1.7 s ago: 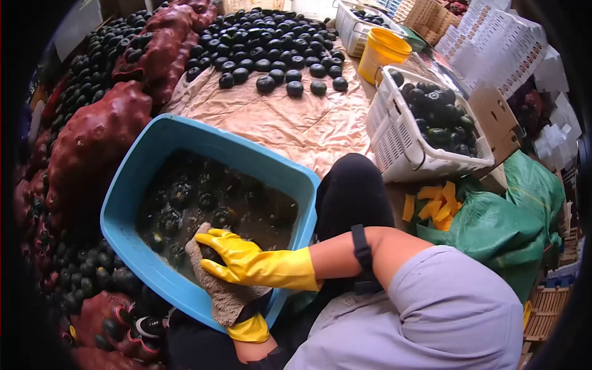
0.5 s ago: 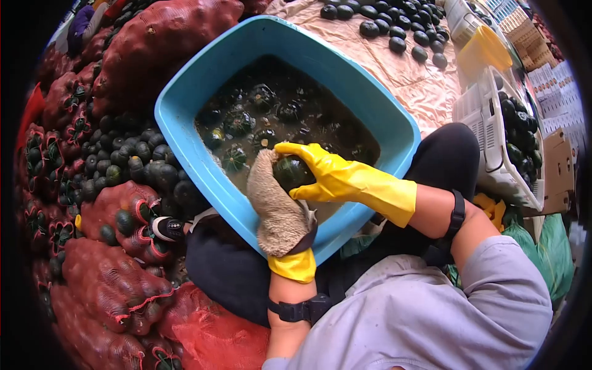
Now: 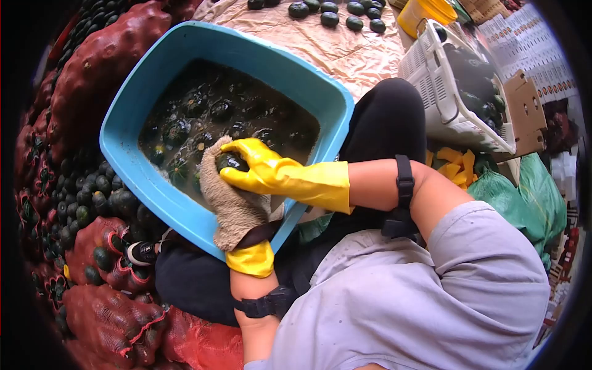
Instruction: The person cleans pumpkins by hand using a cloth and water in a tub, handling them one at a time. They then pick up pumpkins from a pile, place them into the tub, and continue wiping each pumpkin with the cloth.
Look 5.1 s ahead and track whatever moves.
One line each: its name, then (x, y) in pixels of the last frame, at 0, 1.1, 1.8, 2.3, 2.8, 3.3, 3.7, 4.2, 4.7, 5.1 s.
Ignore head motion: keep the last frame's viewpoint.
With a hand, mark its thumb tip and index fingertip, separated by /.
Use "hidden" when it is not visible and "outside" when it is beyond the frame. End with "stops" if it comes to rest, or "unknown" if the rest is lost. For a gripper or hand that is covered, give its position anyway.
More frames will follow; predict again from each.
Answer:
beige cleaning cloth: (231, 203) (206, 217) (218, 202) (225, 204) (217, 208) (219, 215) (219, 216) (209, 223) (225, 216) (208, 215)
small dark green pumpkin: hidden hidden (250, 148) (232, 176) (235, 184) (228, 181) (226, 180) (227, 188) (244, 164) hidden
left hand: (218, 152)/(225, 141) (202, 182)/(192, 170) (215, 168)/(207, 157) (210, 158)/(212, 143) (202, 170)/(209, 156) (226, 175)/(211, 162) (233, 185)/(204, 173) (221, 184)/(199, 172) (203, 177)/(205, 178) (189, 181)/(187, 171)
right hand: (222, 175)/(223, 147) (291, 194)/(274, 195) (268, 162)/(234, 143) (219, 181)/(212, 159) (222, 190)/(213, 163) (213, 182)/(200, 166) (225, 184)/(207, 155) (230, 198)/(206, 163) (248, 175)/(238, 137) (436, 24)/(428, 18)

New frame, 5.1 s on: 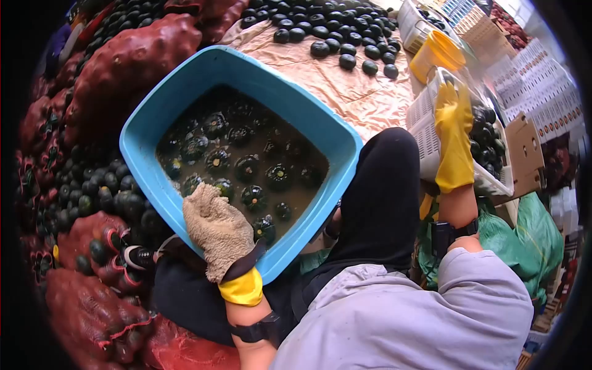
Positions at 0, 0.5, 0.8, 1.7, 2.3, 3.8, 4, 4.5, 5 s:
beige cleaning cloth: (219, 231) (218, 228) (227, 224) (249, 223) (236, 235) (223, 231) (237, 234) (220, 230) (221, 225)
small green pumpkin with yellow patch: hidden hidden (262, 173) (257, 170) (249, 191) (237, 199) (245, 198) hidden hidden
left hand: (206, 198)/(206, 188) (215, 195)/(210, 185) (217, 185)/(216, 183) (232, 177)/(250, 168) (234, 197)/(225, 188) (214, 192)/(216, 181) (228, 181)/(242, 175) (198, 191)/(208, 192) (200, 194)/(207, 188)
right hand: (443, 75)/(437, 69) (305, 201)/(300, 189) (278, 188)/(279, 183) (240, 190)/(239, 166) (241, 194)/(233, 167) (232, 217)/(223, 179) (248, 211)/(241, 174) (426, 77)/(418, 74) (282, 223)/(274, 211)

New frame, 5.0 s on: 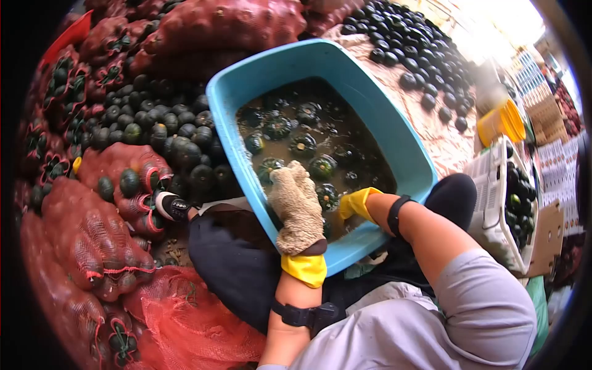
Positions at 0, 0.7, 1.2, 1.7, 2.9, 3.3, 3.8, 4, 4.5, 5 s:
beige cleaning cloth: (297, 207) (320, 219) (312, 214) (301, 210) (297, 216) (311, 211) (315, 212) (305, 207) (286, 210) (287, 210)
small dark green pumpkin: hidden (354, 170) (348, 170) (343, 205) (333, 194) (341, 193) (506, 157) hidden hidden hidden
left hand: (289, 170)/(296, 167) (357, 190)/(343, 167) (344, 188)/(336, 156) (337, 193)/(330, 177) (323, 181)/(320, 171) (331, 184)/(329, 171) (308, 172)/(315, 165) (303, 174)/(302, 161) (295, 182)/(280, 159) (282, 167)/(279, 158)
right hand: (342, 226)/(334, 213) (341, 167)/(347, 149) (344, 174)/(354, 146) (340, 187)/(334, 171) (334, 195)/(329, 161) (340, 185)/(336, 167) (517, 174)/(504, 156) (518, 157)/(510, 147) (337, 231)/(321, 212) (325, 239)/(313, 221)

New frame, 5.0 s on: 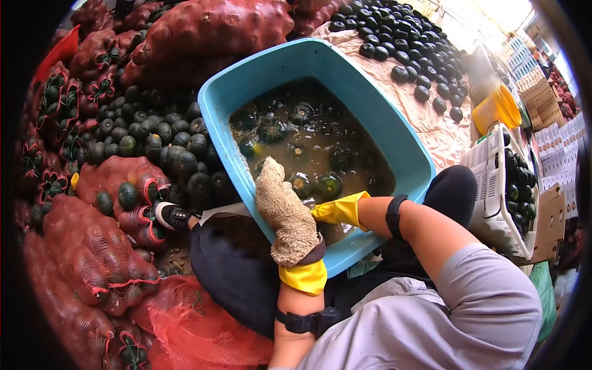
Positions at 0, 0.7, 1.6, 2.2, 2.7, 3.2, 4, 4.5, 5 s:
beige cleaning cloth: (286, 215) (295, 208) (337, 217) (333, 229) (311, 214) (303, 219) (320, 212) (308, 209) (294, 215)
small dark green pumpkin: hidden (342, 181) (353, 165) (340, 188) (331, 188) (334, 200) (336, 177) (423, 159) hidden
left hand: (278, 172)/(275, 162) (349, 188)/(306, 155) (347, 170)/(355, 162) (346, 177)/(346, 167) (316, 171)/(318, 163) (327, 180)/(326, 173) (333, 172)/(324, 160) (309, 177)/(309, 169) (302, 175)/(283, 166)
right hand: (327, 239)/(313, 222) (344, 195)/(331, 158) (336, 174)/(349, 149) (336, 181)/(336, 156) (329, 204)/(326, 166) (333, 215)/(325, 174) (323, 184)/(334, 154) (453, 141)/(414, 134) (492, 125)/(484, 109)

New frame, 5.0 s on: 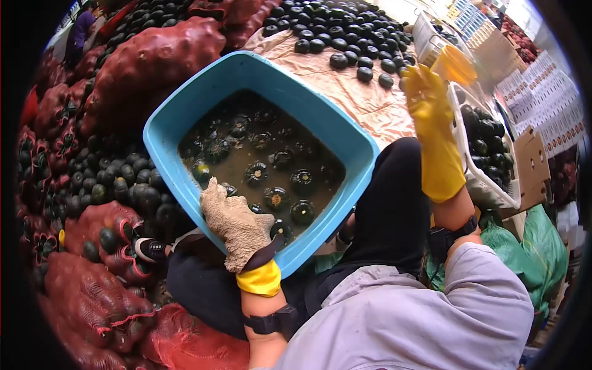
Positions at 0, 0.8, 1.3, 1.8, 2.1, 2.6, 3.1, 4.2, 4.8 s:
beige cleaning cloth: (236, 225) (239, 225) (253, 215) (256, 221) (248, 222) (239, 226) (243, 223) (254, 221) (239, 228)
dark green pumpkin with orange patch: hidden (273, 183) (280, 203) (272, 174) (273, 197) (267, 200) (268, 198) (269, 177) (261, 200)
left hand: (230, 187)/(219, 182) (213, 188)/(216, 183) (280, 181)/(260, 159) (280, 188)/(254, 164) (266, 198)/(252, 178) (260, 197)/(243, 183) (261, 196)/(245, 183) (261, 197)/(246, 170) (245, 185)/(242, 178)
right hand: (426, 84)/(414, 71) (279, 198)/(257, 187) (272, 201)/(267, 174) (268, 185)/(267, 156) (264, 196)/(252, 182) (264, 195)/(251, 178) (266, 193)/(260, 176) (264, 181)/(269, 158) (266, 209)/(250, 172)

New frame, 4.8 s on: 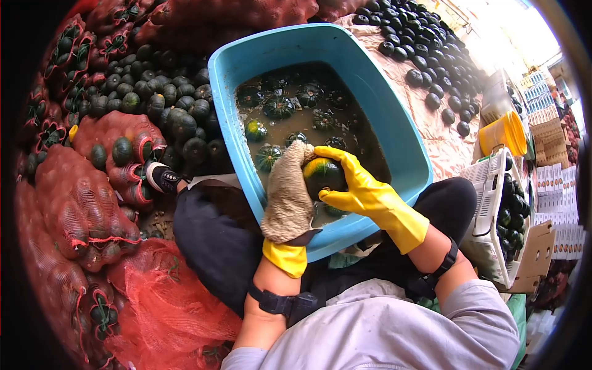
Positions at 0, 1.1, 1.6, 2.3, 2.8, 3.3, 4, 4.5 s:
beige cleaning cloth: (289, 196) (306, 193) (280, 192) (306, 189) (316, 189) (306, 195) (297, 197) (306, 190)
dark green pumpkin with orange patch: (324, 179) (509, 191) hidden hidden hidden hidden hidden hidden
small dark green pumpkin: hidden hidden (343, 204) (336, 162) (339, 181) (332, 169) (323, 174) (329, 160)
left hand: (316, 157)/(313, 148) (313, 163)/(312, 155) (266, 145)/(283, 142) (316, 149)/(327, 146) (349, 161)/(350, 153) (339, 166)/(325, 146) (321, 164)/(313, 154) (330, 158)/(327, 148)
right hand: (323, 188)/(323, 146) (522, 194)/(515, 178) (346, 202)/(341, 182) (326, 153)/(327, 143) (340, 176)/(332, 162) (328, 170)/(332, 142) (326, 168)/(325, 150) (332, 150)/(343, 134)

